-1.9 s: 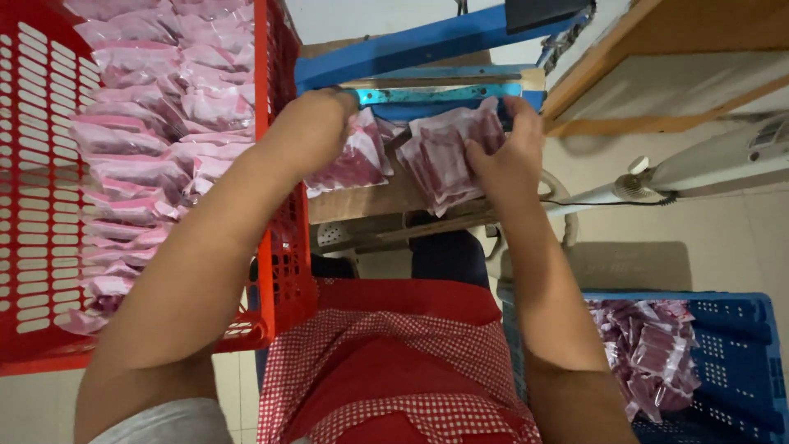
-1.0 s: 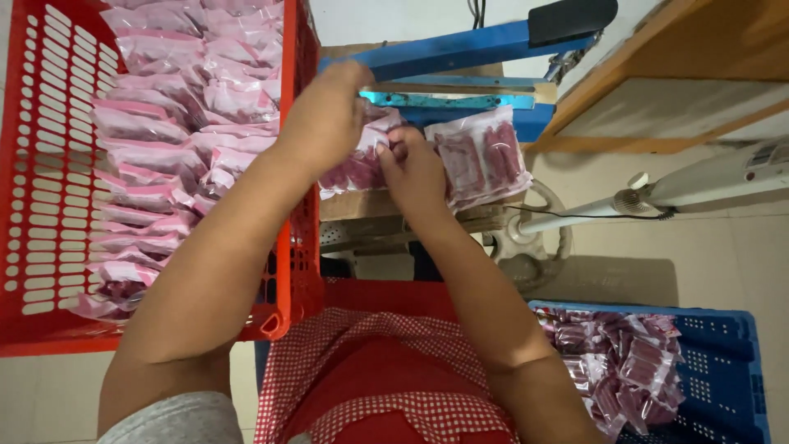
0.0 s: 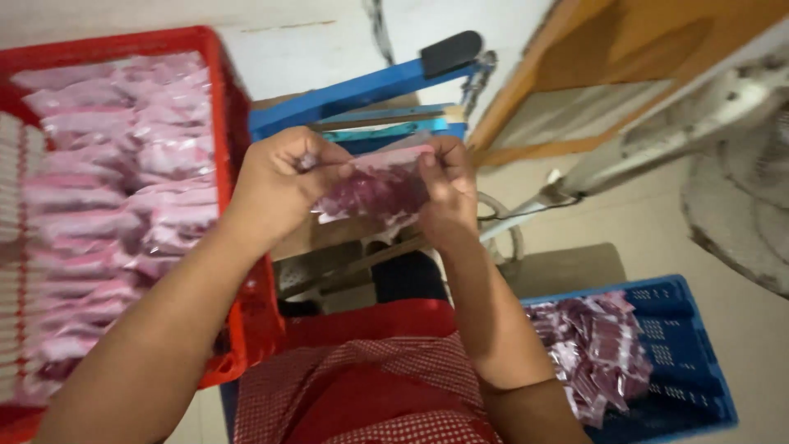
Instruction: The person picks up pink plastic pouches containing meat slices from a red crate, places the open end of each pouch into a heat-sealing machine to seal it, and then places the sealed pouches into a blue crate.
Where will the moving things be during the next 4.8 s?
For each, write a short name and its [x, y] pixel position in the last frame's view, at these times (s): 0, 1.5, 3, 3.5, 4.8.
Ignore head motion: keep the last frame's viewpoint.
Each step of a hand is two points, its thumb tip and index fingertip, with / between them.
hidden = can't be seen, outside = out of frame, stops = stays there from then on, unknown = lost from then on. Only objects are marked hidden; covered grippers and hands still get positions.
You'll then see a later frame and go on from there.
blue heat sealer lever with black grip: [370, 89] [370, 89] [362, 102] [364, 114] [350, 120]
pink plastic meat pouch: [376, 185] [422, 223] [399, 142] [408, 157] [405, 160]
left hand: [355, 167]/[347, 155] [394, 195]/[389, 192] [471, 33]/[442, 46] [487, 71]/[466, 75] [496, 76]/[466, 87]
right hand: [427, 151]/[427, 153] [422, 233]/[425, 211] [403, 143]/[392, 139] [401, 148]/[396, 145] [398, 149]/[392, 142]

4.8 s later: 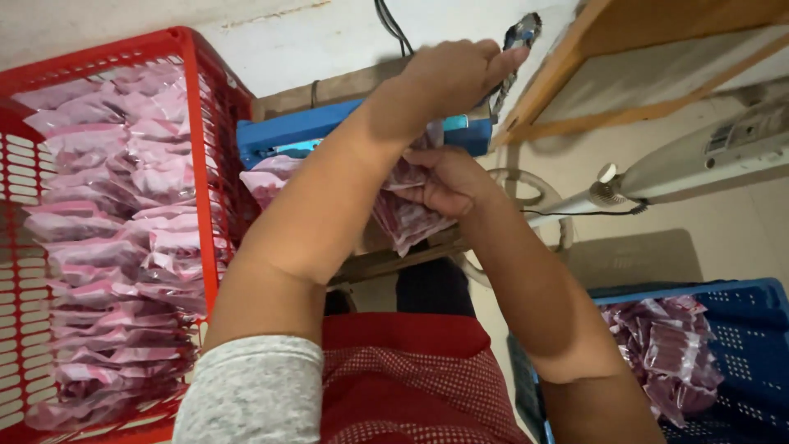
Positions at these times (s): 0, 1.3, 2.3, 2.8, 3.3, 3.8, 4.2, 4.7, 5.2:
blue heat sealer lever with black grip: [351, 117] [375, 81] stops
pink plastic meat pouch: [409, 166] [413, 190] [432, 185] hidden hidden hidden hidden hidden hidden
pink plastic meat pouch: [269, 180] [310, 195] [322, 189] [364, 179] [407, 167] [406, 137] [407, 136] [386, 143] [388, 140]
left hand: [520, 60]/[486, 71] [296, 168]/[304, 153] [289, 199]/[300, 178] [315, 200]/[294, 131] [358, 133]/[363, 135] [384, 128]/[366, 121] [377, 132]/[369, 124] [357, 158]/[345, 141] [351, 117]/[342, 120]
right hand: [401, 154]/[397, 143] [431, 186]/[443, 161] [328, 243]/[335, 157] [364, 214]/[369, 183] [412, 170]/[417, 162] [410, 131]/[419, 137] [416, 125]/[419, 133] [396, 130]/[400, 135] [397, 132]/[403, 132]

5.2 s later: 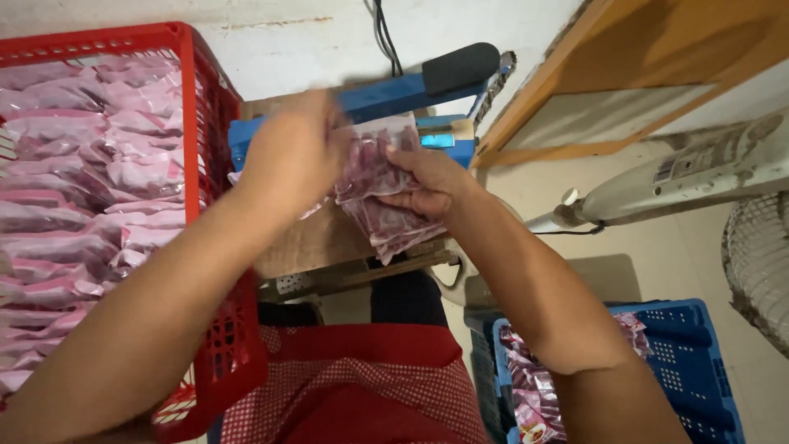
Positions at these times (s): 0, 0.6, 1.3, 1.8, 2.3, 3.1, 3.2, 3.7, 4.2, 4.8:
blue heat sealer lever with black grip: [372, 99] [350, 126] [352, 128] [364, 116] [381, 99] stops
pink plastic meat pouch: [376, 157] [395, 176] [400, 180] [382, 165] [379, 155] [397, 161] [400, 163] [397, 156] [321, 233] [321, 233]
pink plastic meat pouch: [265, 179] [265, 179] [265, 179] [265, 179] [265, 179] [305, 193] [306, 190] [243, 216] [276, 239] [376, 220]
left hand: [349, 131]/[339, 134] [451, 69]/[424, 80] [448, 65]/[422, 77] [440, 44]/[416, 75] unknown
right hand: [385, 150]/[389, 150] [386, 154]/[384, 150] [383, 160]/[384, 149] [384, 154]/[386, 148] [394, 156]/[393, 150] [388, 186]/[399, 163] [389, 189]/[404, 163] [382, 187]/[394, 153] [333, 196]/[310, 187] [354, 231]/[374, 179]

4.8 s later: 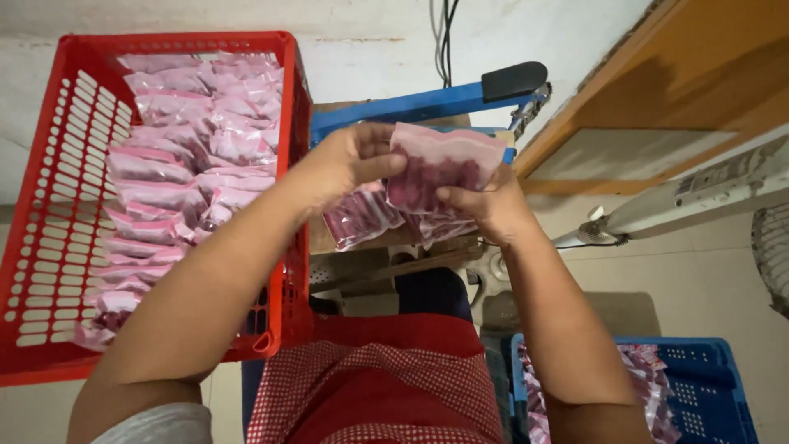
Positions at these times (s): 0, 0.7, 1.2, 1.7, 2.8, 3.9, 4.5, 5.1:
blue heat sealer lever with black grip: [432, 102] [432, 102] [432, 102] [432, 102] [408, 126] [439, 102] stops
pink plastic meat pouch: [441, 170] [435, 166] [426, 150] [431, 150] [442, 161] [421, 158] [454, 189] [454, 189]
left hand: [405, 158]/[396, 130] [392, 148]/[396, 157] [391, 157]/[373, 145] [479, 50]/[456, 59] [470, 99]/[462, 102] unknown
right hand: [414, 190]/[432, 152] [430, 170]/[433, 162] [428, 150]/[428, 150] [436, 149]/[425, 147] [433, 156]/[429, 148] [412, 167]/[423, 154] [368, 188]/[374, 153] [370, 231]/[369, 196]

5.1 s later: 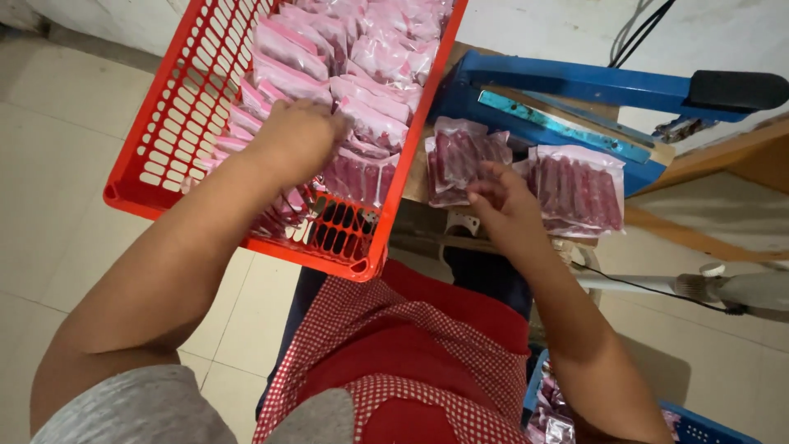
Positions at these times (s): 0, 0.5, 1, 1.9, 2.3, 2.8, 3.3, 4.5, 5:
stack of pink meat pouches: [570, 221] [570, 221] [570, 221] [570, 221] [570, 221] [570, 221] [543, 232] [547, 311] outside
pink plastic meat pouch: [466, 160] [466, 160] [466, 160] [466, 160] [466, 160] [466, 160] [467, 159] [568, 255] outside
pink plastic meat pouch: [577, 187] [577, 187] [577, 187] [577, 187] [572, 190] [565, 192] [553, 197] [599, 303] outside
pink plastic meat pouch: [360, 176] [360, 176] [358, 193] [364, 161] [346, 167] [368, 194] stops
left hand: [333, 151]/[338, 141] [329, 167]/[346, 149] [367, 184]/[383, 150] [327, 129]/[315, 126] [326, 131]/[319, 133] [493, 246]/[485, 204] [474, 169]/[445, 135] [573, 261]/[558, 235] outside
right hand: [471, 198]/[483, 162] [462, 194]/[467, 161] [454, 205]/[456, 175] [626, 179]/[641, 173] [595, 184]/[601, 185] [577, 192]/[593, 187] [552, 200]/[579, 181] [568, 302]/[581, 283] outside

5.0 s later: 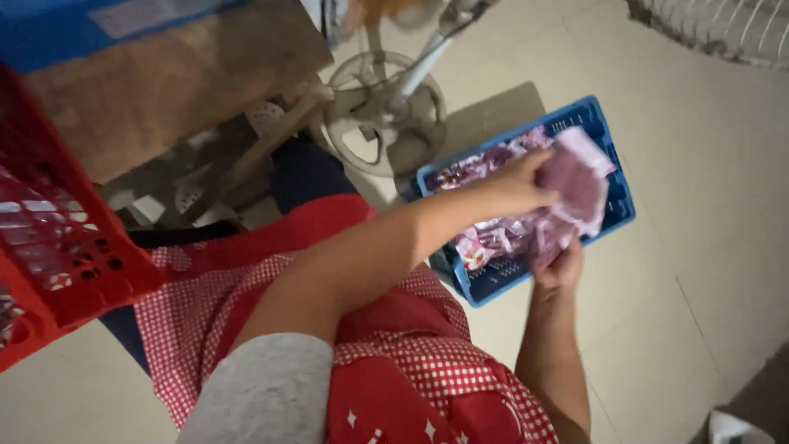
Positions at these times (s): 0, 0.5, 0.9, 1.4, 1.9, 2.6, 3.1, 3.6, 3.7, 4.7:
stack of pink meat pouches: [555, 234] [510, 202] hidden hidden hidden hidden hidden hidden hidden hidden
pink plastic meat pouch: outside outside outside outside outside outside outside outside [211, 42] outside
left hand: [559, 202]/[551, 156] [391, 200]/[392, 181] [262, 347]/[272, 307] outside outside outside outside outside outside outside
right hand: [555, 222]/[550, 212] [430, 213]/[436, 201] [348, 218]/[363, 189] [289, 195]/[282, 169] [201, 196]/[170, 164] outside outside/[39, 54] [177, 24]/outside [242, 93]/[238, 51] outside

